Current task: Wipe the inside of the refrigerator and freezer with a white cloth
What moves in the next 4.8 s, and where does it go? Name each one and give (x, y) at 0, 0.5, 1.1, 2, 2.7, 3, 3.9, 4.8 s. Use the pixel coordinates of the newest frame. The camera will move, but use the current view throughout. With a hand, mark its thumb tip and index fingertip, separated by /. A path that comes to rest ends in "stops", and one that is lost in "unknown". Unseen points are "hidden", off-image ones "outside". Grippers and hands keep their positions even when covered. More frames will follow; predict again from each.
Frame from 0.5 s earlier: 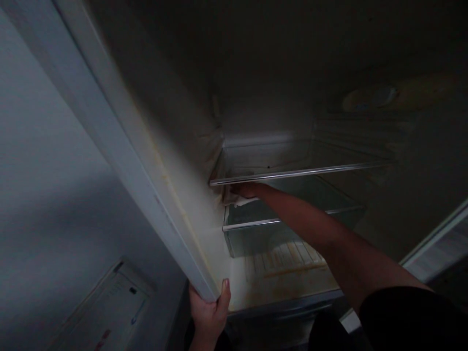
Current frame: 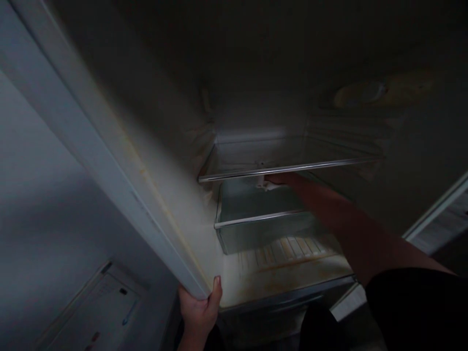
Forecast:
white cloth: (246, 194) (260, 193) (271, 199) (250, 213) (264, 218) (239, 270) (302, 248) (276, 238)

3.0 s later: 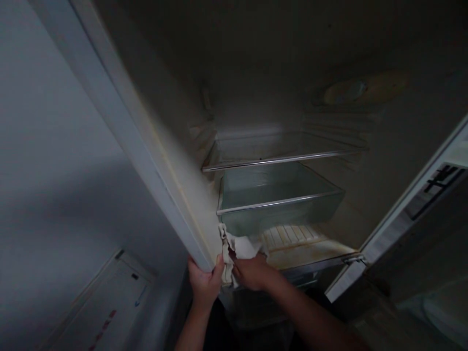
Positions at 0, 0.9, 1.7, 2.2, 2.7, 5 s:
white cloth: (238, 252) (296, 233) (273, 225) (260, 221) (321, 220) (319, 232)
right hand: (231, 267)/(225, 248) (285, 245)/(289, 243) unknown

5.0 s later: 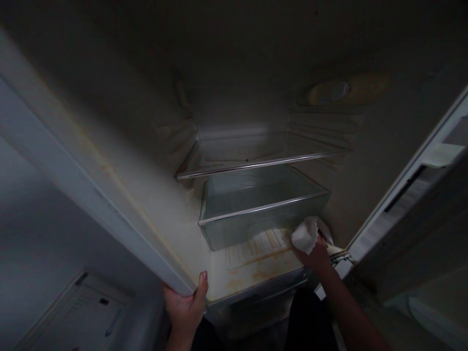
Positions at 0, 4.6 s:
white cloth: (309, 235) (279, 242)
left hand: (204, 271)/(183, 268) (200, 268)/(176, 251)
right hand: (294, 245)/(302, 232) (261, 221)/(272, 218)

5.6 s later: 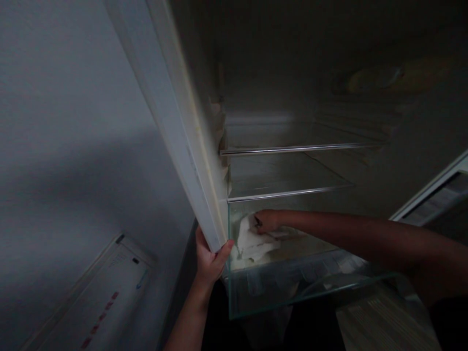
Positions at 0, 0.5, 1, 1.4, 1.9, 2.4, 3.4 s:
white cloth: (253, 242) (267, 265) (292, 264) (284, 274) (285, 247) (264, 231) (301, 220)
right hand: (259, 235)/(258, 229) (276, 252)/(281, 246) (309, 242)/(295, 229) (300, 274)/(301, 276) (295, 232)/(297, 234) (285, 245)/(256, 224) (302, 231)/(291, 209)

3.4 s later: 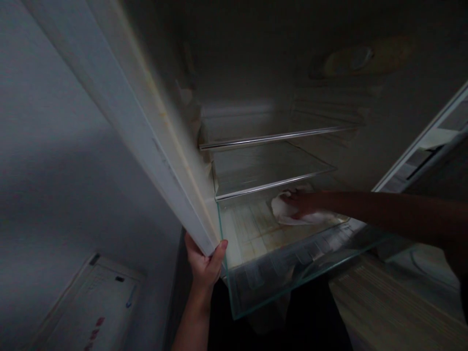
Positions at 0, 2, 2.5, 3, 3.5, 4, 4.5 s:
white cloth: (291, 208) (296, 248) (256, 290) (326, 233) (231, 212) (243, 198) (232, 205)
right hand: (293, 218)/(281, 199) (306, 253)/(287, 238) (269, 300)/(265, 301) (322, 230)/(318, 226) (235, 211)/(227, 212) (243, 200)/(239, 199) (232, 207)/(233, 200)

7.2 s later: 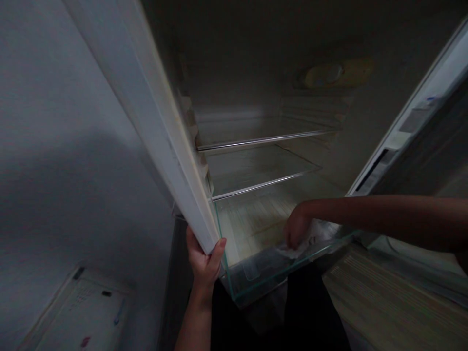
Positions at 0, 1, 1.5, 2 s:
white cloth: (306, 242) (238, 269) (303, 244) (323, 240)
left hand: (222, 238)/(196, 222) (218, 240)/(196, 227) (218, 239)/(197, 231) (218, 240)/(195, 235)
right hand: (293, 247)/(288, 247) (228, 257)/(226, 254) (304, 256)/(313, 243) (315, 258)/(309, 234)

